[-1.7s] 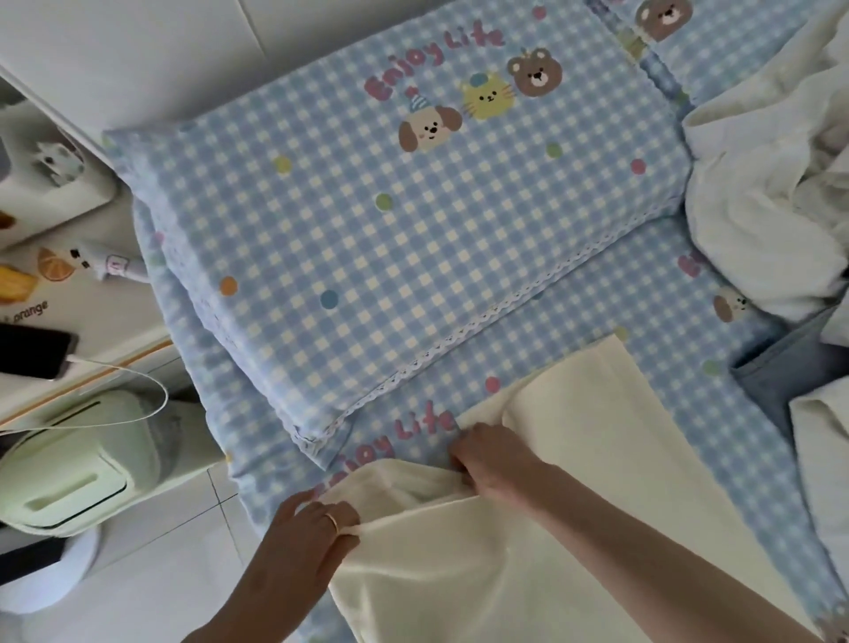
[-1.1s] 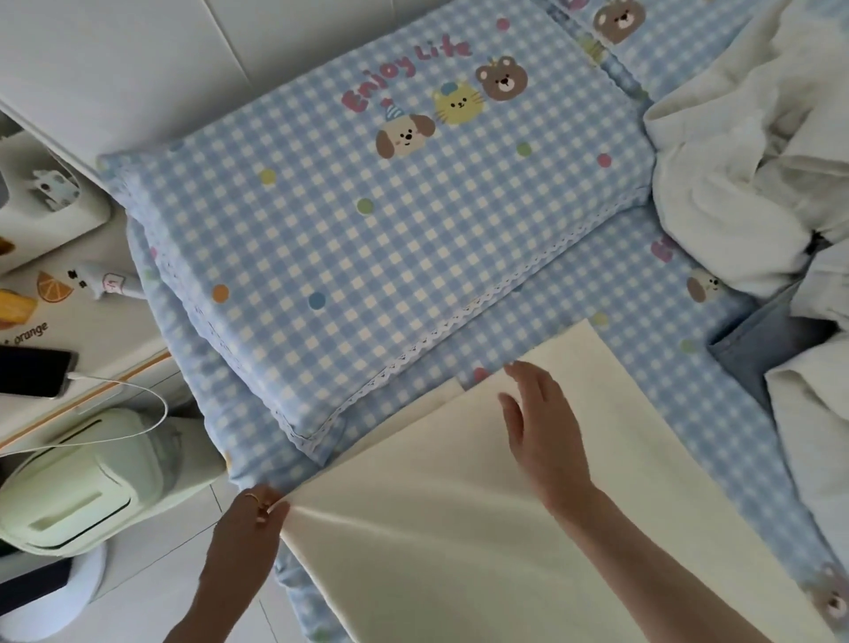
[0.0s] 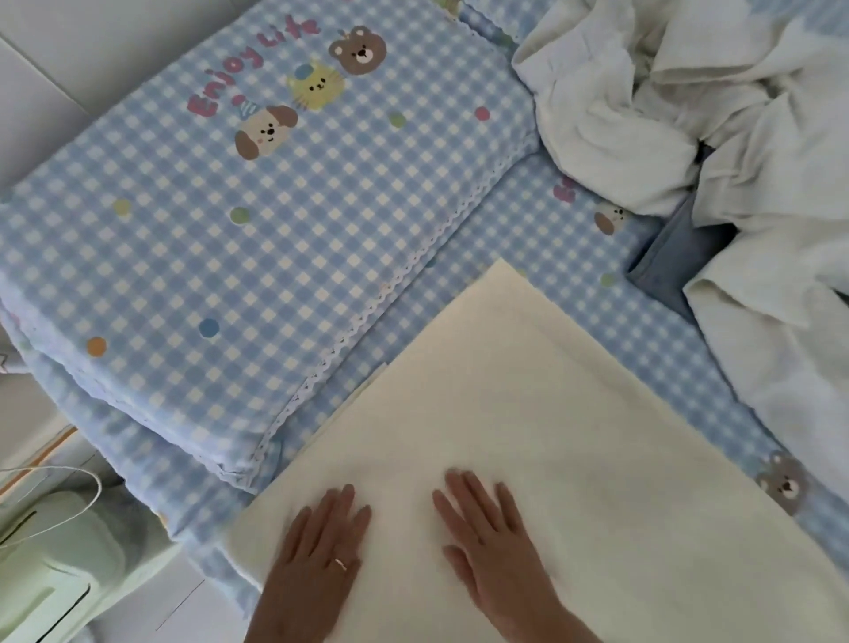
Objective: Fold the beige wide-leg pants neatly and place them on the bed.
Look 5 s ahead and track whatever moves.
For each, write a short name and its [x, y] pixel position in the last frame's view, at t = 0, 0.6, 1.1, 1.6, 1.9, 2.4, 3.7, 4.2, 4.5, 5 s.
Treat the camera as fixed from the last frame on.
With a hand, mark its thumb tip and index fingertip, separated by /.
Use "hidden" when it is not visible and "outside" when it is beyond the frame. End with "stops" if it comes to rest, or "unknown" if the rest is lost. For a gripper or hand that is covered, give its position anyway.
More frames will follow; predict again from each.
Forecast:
cream skirt with elastic waistband: [584, 510] [584, 510] [586, 571] [618, 513] [615, 515] [611, 485] [611, 485] [611, 485] [611, 485] [669, 544]
left hand: [350, 545]/[361, 497] outside outside [684, 456]/[665, 425] [671, 437]/[654, 415] [756, 593]/[764, 550] [431, 375]/[435, 338] [533, 412]/[522, 372] [652, 500]/[627, 466] outside
right hand: [452, 538]/[444, 489] outside outside outside outside outside/[834, 612] [500, 333]/[511, 292] [700, 494]/[713, 474] outside outside

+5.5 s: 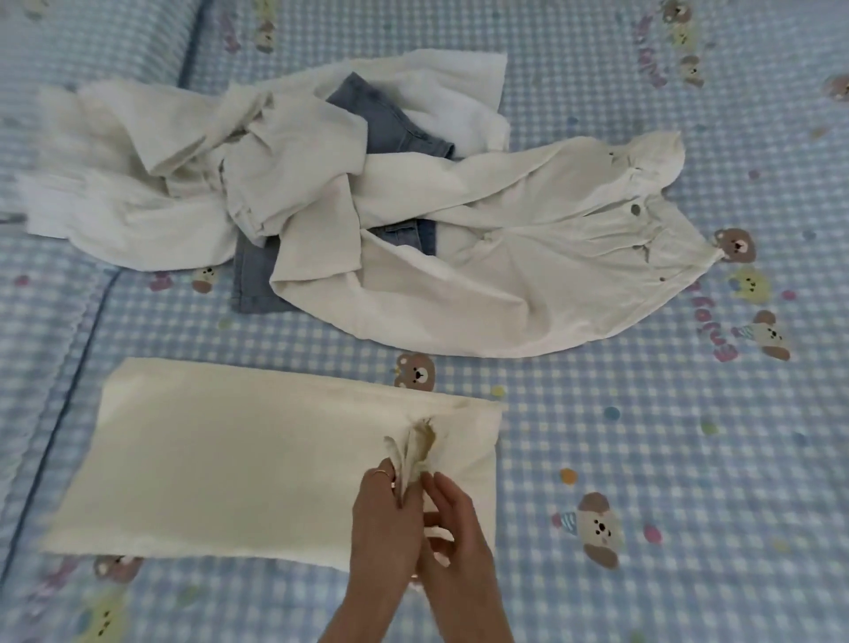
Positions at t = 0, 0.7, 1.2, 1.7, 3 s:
cream skirt with elastic waistband: [285, 464] [285, 467] [275, 462] [264, 468] [357, 477]
left hand: [420, 478]/[420, 473] [282, 449]/[269, 423] [340, 466]/[331, 431] [96, 513]/[59, 502] [419, 626]/[397, 607]
right hand: [412, 533]/[422, 481] [384, 448]/[400, 423] [369, 449]/[387, 414] [161, 391]/[111, 379] [466, 434]/[437, 429]

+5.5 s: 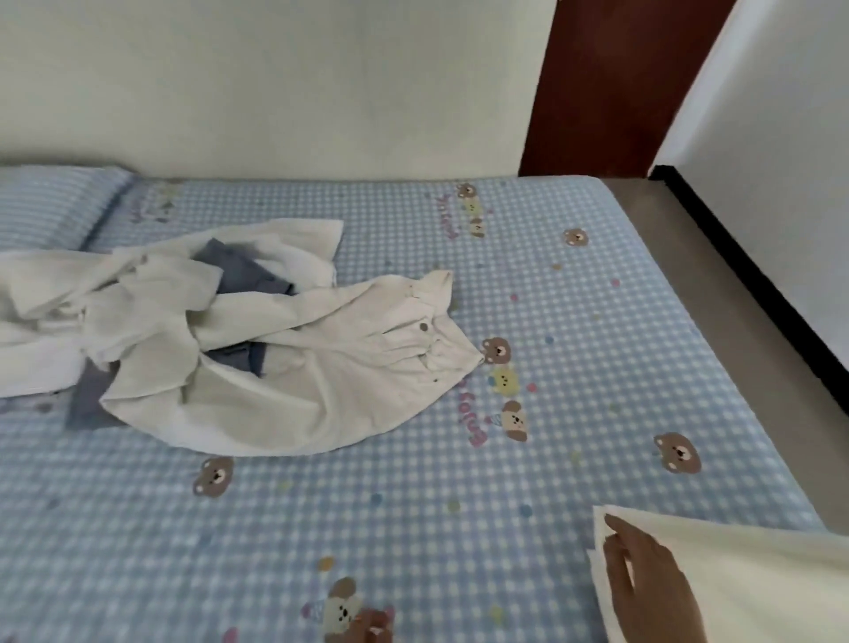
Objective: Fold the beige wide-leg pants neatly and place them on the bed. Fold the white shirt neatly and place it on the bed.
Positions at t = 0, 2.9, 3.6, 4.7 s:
off-white wide-leg buttoned pants: [299, 371] hidden outside outside

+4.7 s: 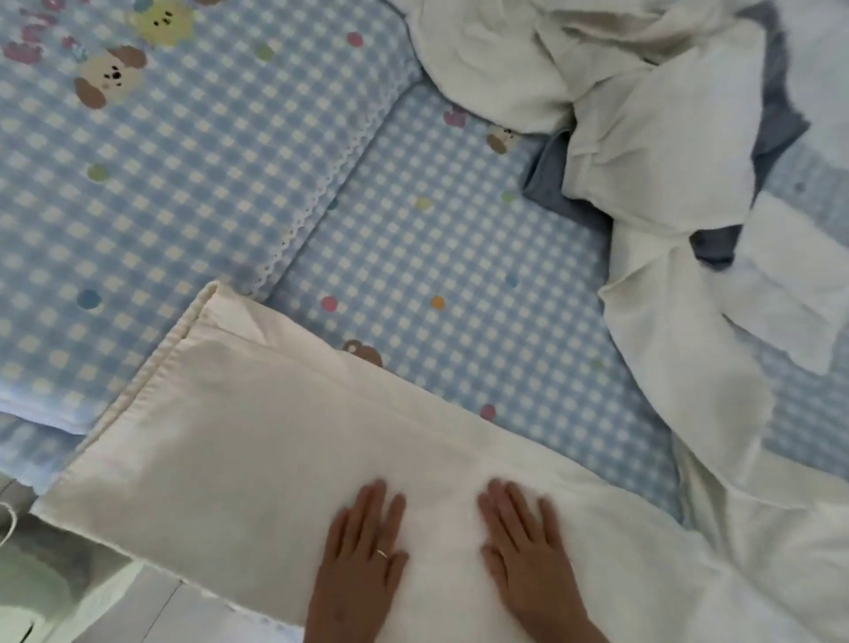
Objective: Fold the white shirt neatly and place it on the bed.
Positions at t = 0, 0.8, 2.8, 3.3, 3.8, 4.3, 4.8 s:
off-white wide-leg buttoned pants: [464, 530] [690, 556] hidden hidden hidden [489, 547] [555, 581]
left hand: [407, 541]/[396, 484] [658, 423]/[719, 399] unknown
right hand: [489, 531]/[486, 496] [840, 516]/outside unknown

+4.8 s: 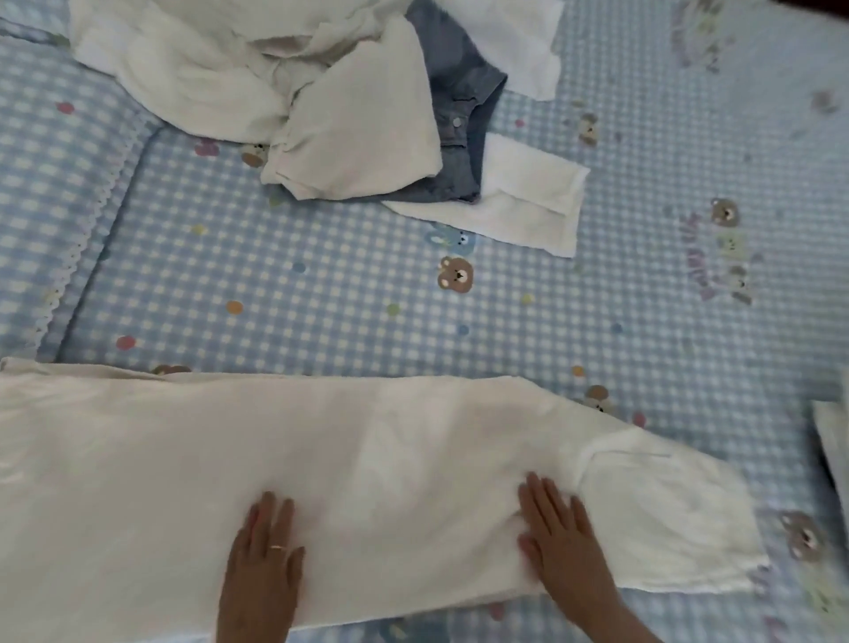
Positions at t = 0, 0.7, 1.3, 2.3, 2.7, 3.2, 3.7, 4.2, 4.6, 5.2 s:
off-white wide-leg buttoned pants: [378, 491] [488, 473] [495, 468] [404, 489] [404, 489] [404, 489] [404, 489] [394, 483] [358, 476] [298, 502]
left hand: [294, 532]/[284, 485] [617, 431]/[618, 405] [684, 435]/[675, 430] unknown
right hand: [529, 516]/[531, 491] [778, 530]/[772, 521] [760, 513]/[791, 497] unknown

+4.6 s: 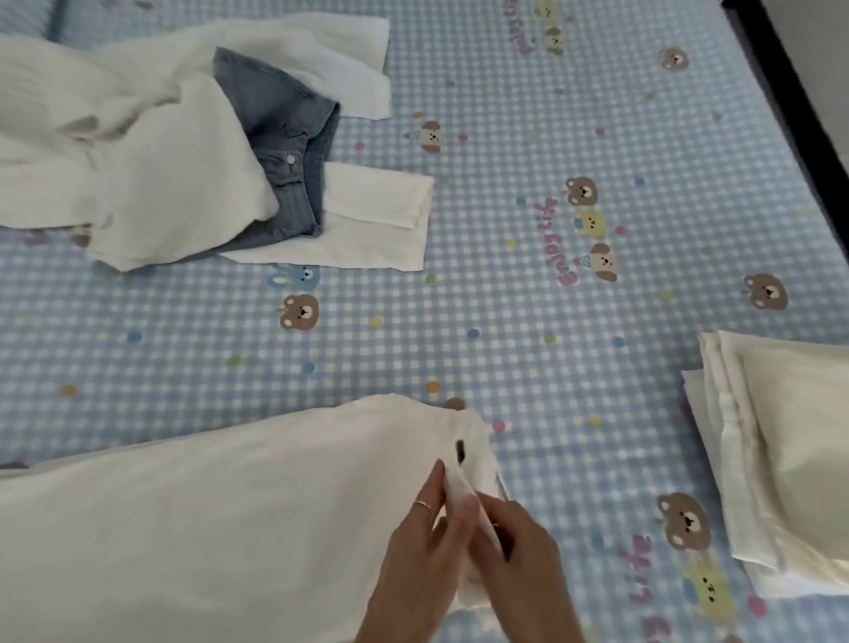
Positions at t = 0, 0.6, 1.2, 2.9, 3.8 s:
off-white wide-leg buttoned pants: [252, 530] [226, 561] [257, 553] [351, 528] [364, 475]
left hand: [480, 502]/[455, 452] [197, 540]/[197, 560] [203, 534]/[185, 506] [348, 585]/[356, 555] [227, 474]/[210, 486]
right hand: [463, 521]/[456, 499] [350, 499]/[367, 452] [297, 491]/[322, 450] [359, 421]/[345, 402] [452, 437]/[469, 420]

